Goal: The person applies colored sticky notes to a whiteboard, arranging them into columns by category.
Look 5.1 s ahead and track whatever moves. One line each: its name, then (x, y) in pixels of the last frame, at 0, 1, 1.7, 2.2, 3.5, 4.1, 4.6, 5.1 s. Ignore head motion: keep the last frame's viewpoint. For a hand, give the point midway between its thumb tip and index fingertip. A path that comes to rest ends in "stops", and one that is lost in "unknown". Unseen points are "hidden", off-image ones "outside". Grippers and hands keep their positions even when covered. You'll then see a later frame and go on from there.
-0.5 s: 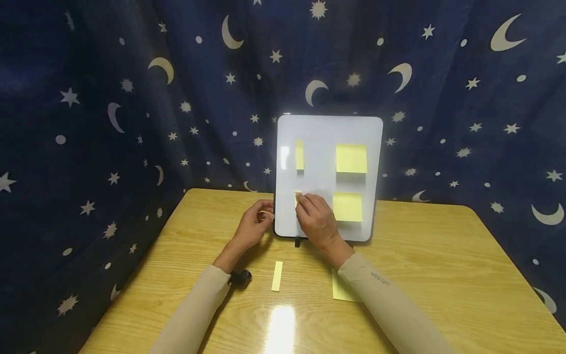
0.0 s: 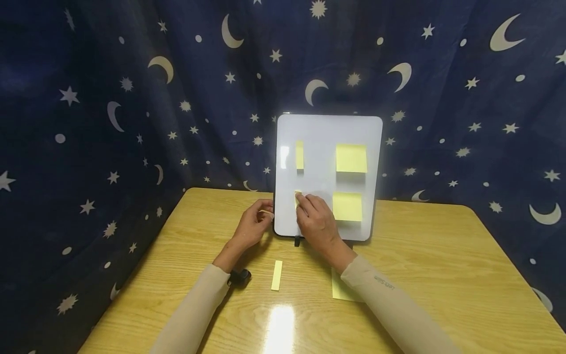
left hand: (275, 210) (276, 210) (270, 204) (285, 207) (301, 208) (297, 208) (293, 208) (292, 209)
right hand: (302, 208) (305, 219) (305, 221) stops

